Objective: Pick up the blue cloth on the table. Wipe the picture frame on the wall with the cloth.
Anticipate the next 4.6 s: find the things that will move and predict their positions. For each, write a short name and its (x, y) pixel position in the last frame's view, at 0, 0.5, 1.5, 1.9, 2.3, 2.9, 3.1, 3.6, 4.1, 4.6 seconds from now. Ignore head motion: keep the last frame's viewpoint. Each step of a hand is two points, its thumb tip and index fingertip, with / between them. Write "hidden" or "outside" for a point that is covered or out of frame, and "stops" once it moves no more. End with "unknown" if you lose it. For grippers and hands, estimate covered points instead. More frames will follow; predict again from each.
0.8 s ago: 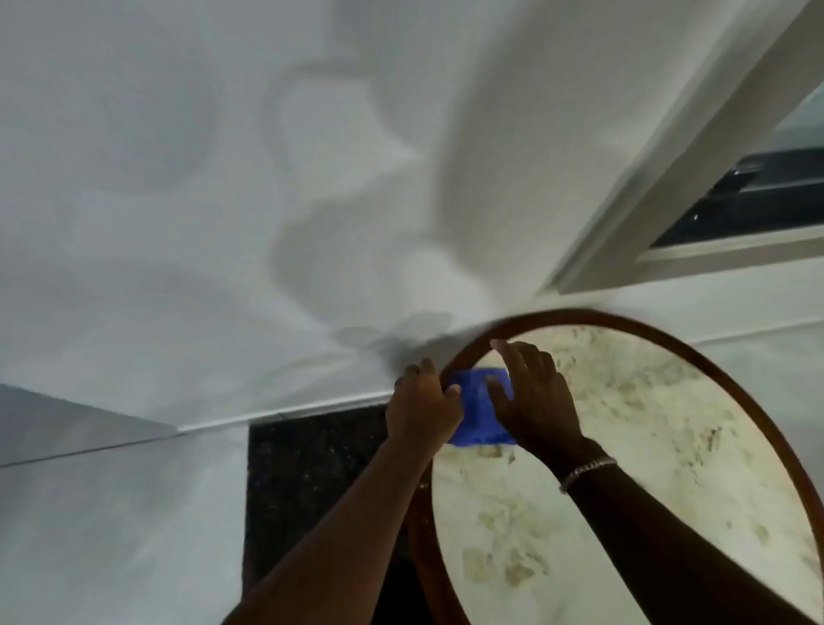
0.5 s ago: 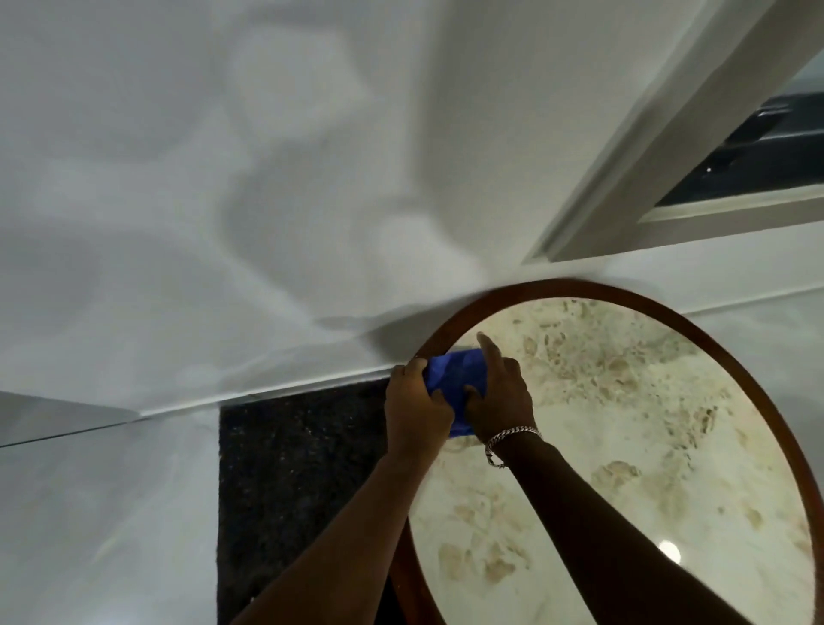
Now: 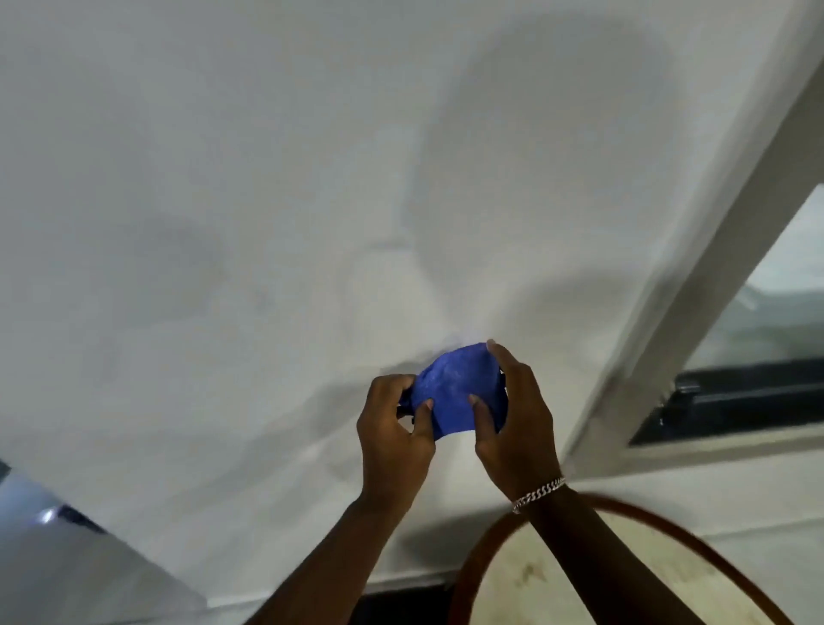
blue cloth: (456, 389) outside outside outside outside outside outside outside outside outside
left hand: (428, 406)/(420, 390) outside unknown
right hand: (473, 392)/(493, 345) outside outside outside outside outside outside outside outside outside

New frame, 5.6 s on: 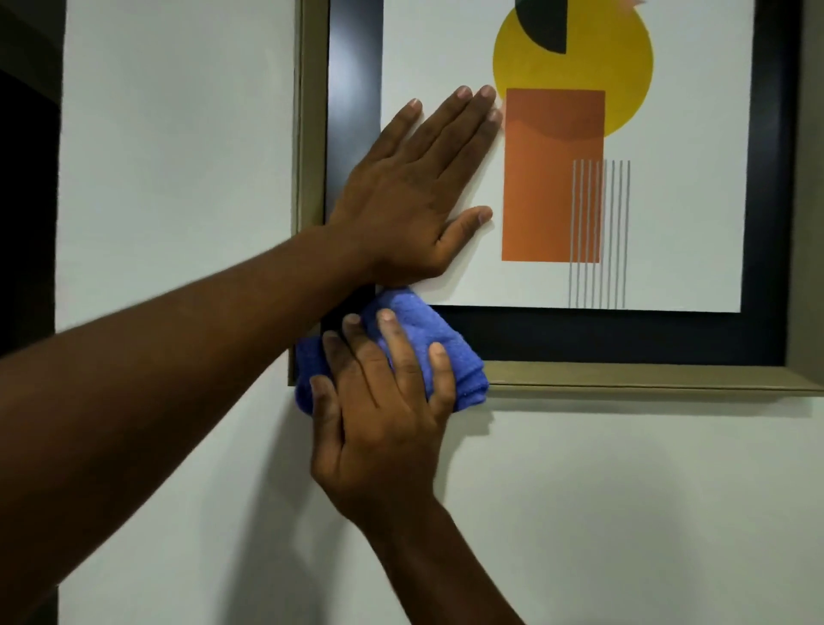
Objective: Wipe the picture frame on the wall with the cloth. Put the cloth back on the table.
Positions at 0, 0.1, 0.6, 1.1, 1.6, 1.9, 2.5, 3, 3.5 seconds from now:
blue cloth: (391, 357) (419, 359) (427, 355) (674, 361) (395, 348) (460, 352) (600, 366) (793, 517) outside
left hand: (485, 205)/(489, 106) (482, 206)/(487, 107) (480, 202)/(484, 107) (482, 204)/(486, 111) (478, 207)/(485, 119) (472, 218)/(481, 133) (586, 401)/(541, 319) (723, 590)/(727, 546) outside
right hand: (328, 372)/(335, 334) (384, 376)/(387, 336) (356, 366)/(365, 339) (606, 348)/(632, 326) (319, 360)/(337, 345) (405, 388)/(407, 349) (629, 372)/(646, 301) (817, 540)/outside outside

